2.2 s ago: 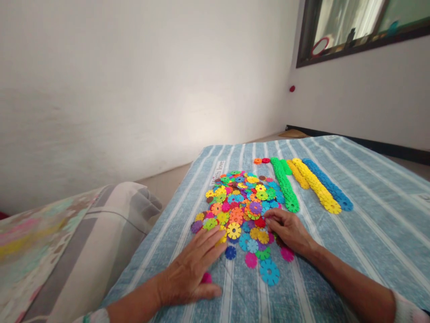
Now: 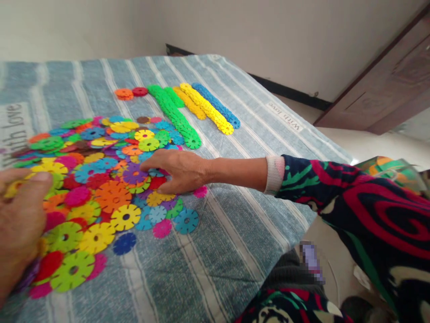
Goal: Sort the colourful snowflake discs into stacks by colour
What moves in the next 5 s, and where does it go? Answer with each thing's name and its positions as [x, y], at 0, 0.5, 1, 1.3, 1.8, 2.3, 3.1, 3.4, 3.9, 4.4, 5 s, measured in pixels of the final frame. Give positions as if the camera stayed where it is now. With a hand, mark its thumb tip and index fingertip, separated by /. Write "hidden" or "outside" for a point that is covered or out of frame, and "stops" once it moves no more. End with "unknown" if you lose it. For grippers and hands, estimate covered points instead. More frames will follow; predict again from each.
right hand: [159, 189]/[140, 176] [114, 223]/[101, 218] [116, 190]/[119, 178] [75, 217]/[82, 206] [122, 185]/[122, 170] [114, 185]/[122, 171] [103, 184]/[112, 177] [81, 201]/[102, 202] [113, 167]/[118, 168] [131, 162]/[135, 166] [146, 165]/[131, 162]

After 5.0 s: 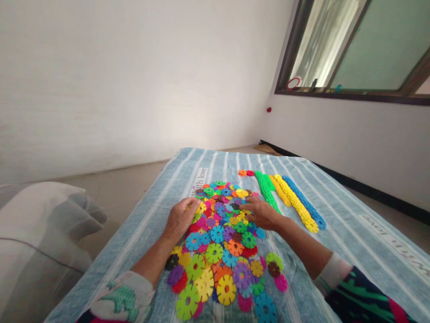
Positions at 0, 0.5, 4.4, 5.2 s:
right hand: [247, 217]/[239, 210] [247, 217]/[244, 217] [312, 235]/[308, 225] [256, 255]/[258, 260]

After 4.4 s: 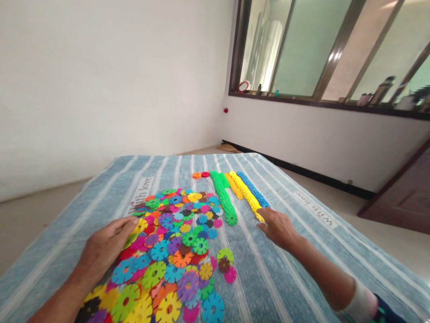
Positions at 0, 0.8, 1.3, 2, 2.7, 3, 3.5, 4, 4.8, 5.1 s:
right hand: [260, 226]/[257, 217] [208, 265]/[211, 269] [209, 262]/[210, 268] [210, 262]/[209, 268] [148, 227]/[145, 225] [149, 243]/[150, 243] [148, 239]/[148, 237] [150, 230]/[156, 234] [171, 206]/[172, 213] [186, 206]/[187, 213]

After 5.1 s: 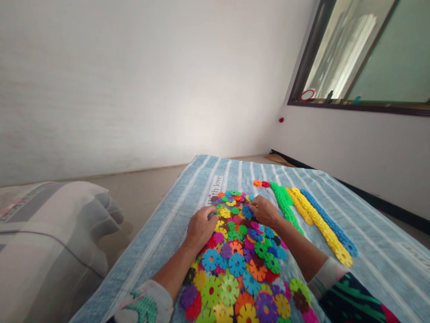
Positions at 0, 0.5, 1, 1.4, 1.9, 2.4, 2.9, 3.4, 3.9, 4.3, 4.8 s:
dark blue snowflake disc: [248, 212] [248, 214] [255, 213] [279, 226] [315, 266] [356, 244] [350, 239] [351, 245] [358, 253] stops
left hand: [215, 216]/[218, 211] [215, 216]/[218, 212] [215, 216]/[218, 212] [216, 213]/[217, 211] [218, 207]/[217, 208] [217, 207]/[216, 208] [216, 208]/[215, 207] [216, 211]/[216, 209] [217, 217]/[218, 215] stops
right hand: [252, 205]/[252, 212] [252, 218]/[246, 210] [258, 213]/[258, 213] [282, 230]/[280, 230] [326, 269]/[319, 274] [370, 250]/[348, 239] [364, 247]/[341, 231] [360, 254]/[344, 236] [351, 252]/[343, 241] [279, 263]/[274, 261] [253, 255]/[254, 259]

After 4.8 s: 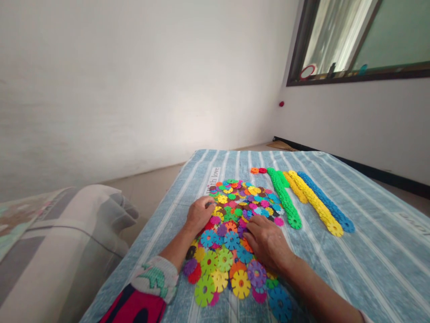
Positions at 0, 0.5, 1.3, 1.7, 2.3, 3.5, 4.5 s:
left hand: [214, 205]/[217, 203] [214, 204]/[216, 204] [214, 204]/[216, 205] [215, 204]/[216, 204] [220, 203]/[221, 205] [241, 237]/[242, 235] [240, 230]/[240, 234]
right hand: [246, 233]/[247, 237] [246, 234]/[248, 238] [256, 237]/[252, 238] [268, 244]/[265, 244] [271, 238]/[269, 247] stops

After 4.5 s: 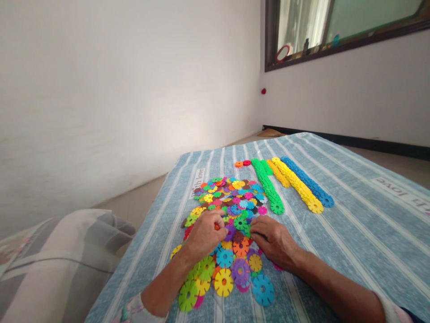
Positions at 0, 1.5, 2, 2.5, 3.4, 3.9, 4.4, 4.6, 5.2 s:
purple snowflake disc: [229, 231] [250, 220] [251, 221] [251, 222] [251, 221] [250, 221] [251, 224] stops
purple snowflake disc: hidden [235, 209] [235, 209] [234, 210] [230, 212] [253, 224] [254, 227] stops
left hand: [222, 230]/[222, 234] [232, 209]/[234, 212] [233, 213]/[230, 214] [232, 213]/[232, 214] [225, 212]/[224, 213] [251, 226]/[249, 228] [242, 260]/[243, 257] [239, 279]/[243, 269] [237, 270]/[235, 271]
right hand: [253, 233]/[250, 241] [255, 221]/[254, 221] [255, 222]/[254, 220] [255, 223]/[254, 221] [256, 221]/[256, 222] [255, 223]/[253, 221] [255, 224]/[255, 222] stops

